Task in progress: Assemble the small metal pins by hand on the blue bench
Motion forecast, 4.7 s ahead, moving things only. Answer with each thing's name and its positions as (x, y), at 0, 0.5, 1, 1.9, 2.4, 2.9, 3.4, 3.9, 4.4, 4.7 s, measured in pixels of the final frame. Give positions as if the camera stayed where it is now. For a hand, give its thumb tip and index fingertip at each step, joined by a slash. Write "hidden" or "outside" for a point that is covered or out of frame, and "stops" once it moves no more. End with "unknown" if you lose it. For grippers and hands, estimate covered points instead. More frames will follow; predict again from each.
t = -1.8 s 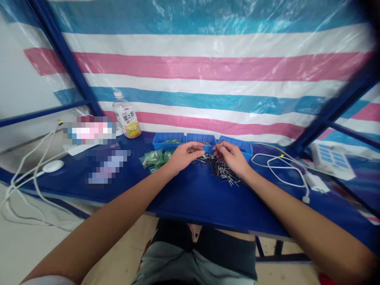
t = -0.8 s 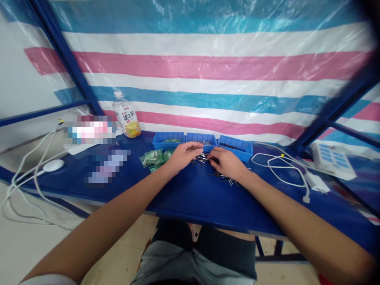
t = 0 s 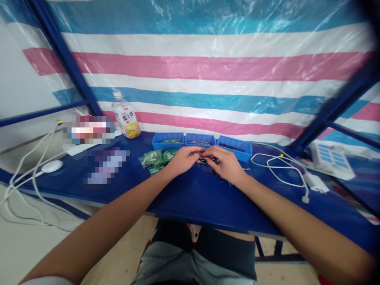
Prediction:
left hand: (202, 156)/(208, 152) (205, 154)/(205, 149) (209, 155)/(210, 151) (203, 157)/(204, 145) (204, 155)/(201, 139) (203, 154)/(206, 147) (205, 157)/(205, 152) (204, 158)/(200, 153) (204, 156)/(203, 148) (205, 156)/(205, 149)
right hand: (207, 158)/(202, 158) (209, 156)/(207, 155) (211, 156)/(206, 156) (208, 155)/(206, 149) (208, 158)/(203, 148) (209, 154)/(208, 153) (207, 156)/(206, 154) (205, 158)/(203, 156) (206, 159)/(207, 156) (208, 155)/(206, 148)

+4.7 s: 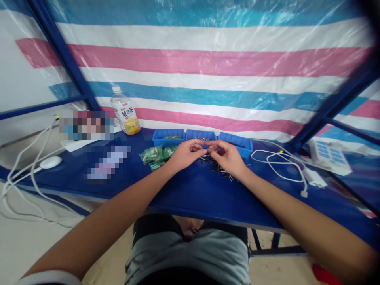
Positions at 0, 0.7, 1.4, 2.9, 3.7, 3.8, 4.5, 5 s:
right hand: (209, 151)/(206, 144) (207, 152)/(206, 150) (208, 155)/(207, 154) (205, 161)/(205, 153) (210, 152)/(206, 149) (211, 150)/(208, 146) (208, 149)/(208, 141) (209, 148)/(209, 149)

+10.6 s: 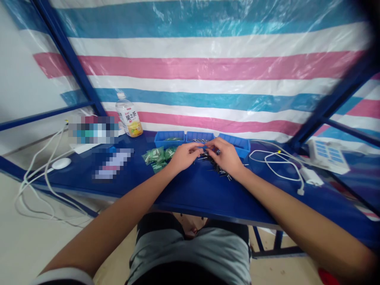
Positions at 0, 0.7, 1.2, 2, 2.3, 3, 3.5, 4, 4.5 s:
right hand: (210, 150)/(205, 147) (206, 154)/(200, 150) (207, 152)/(205, 143) (203, 153)/(204, 150) (204, 152)/(204, 154) (203, 153)/(202, 155) stops

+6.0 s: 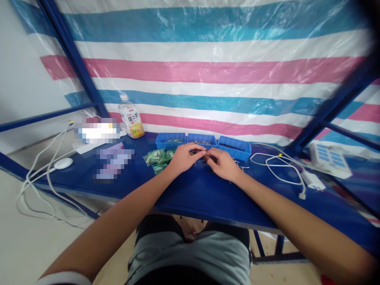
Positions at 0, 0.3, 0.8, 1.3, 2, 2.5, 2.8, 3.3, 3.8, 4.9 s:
small metal pin: (205, 154) (202, 155) (204, 151) (207, 152) (228, 138) hidden hidden hidden hidden hidden
left hand: (205, 153)/(206, 151) (202, 148)/(203, 143) (204, 151)/(203, 149) (207, 155)/(206, 152) (204, 151)/(203, 146) (203, 151)/(204, 147) (203, 151)/(204, 148) (204, 151)/(204, 147) (204, 152)/(207, 147) (204, 153)/(206, 144)
right hand: (207, 158)/(204, 161) (207, 159)/(202, 157) (204, 157)/(201, 155) (206, 155)/(204, 156) (226, 136)/(223, 141) (204, 164)/(197, 159) (209, 162)/(203, 162) (212, 154)/(207, 149) (211, 153)/(207, 152) (213, 149)/(209, 143)

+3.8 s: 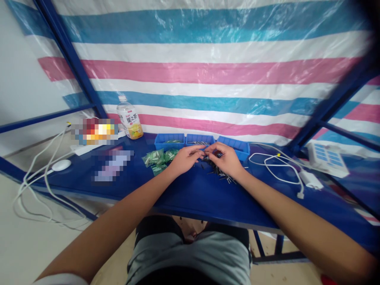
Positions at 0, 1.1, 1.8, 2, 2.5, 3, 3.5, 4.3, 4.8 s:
right hand: (209, 154)/(206, 153) (212, 150)/(207, 144) (204, 157)/(203, 152) (206, 153)/(204, 152) (205, 153)/(205, 152) (204, 156)/(205, 156) stops

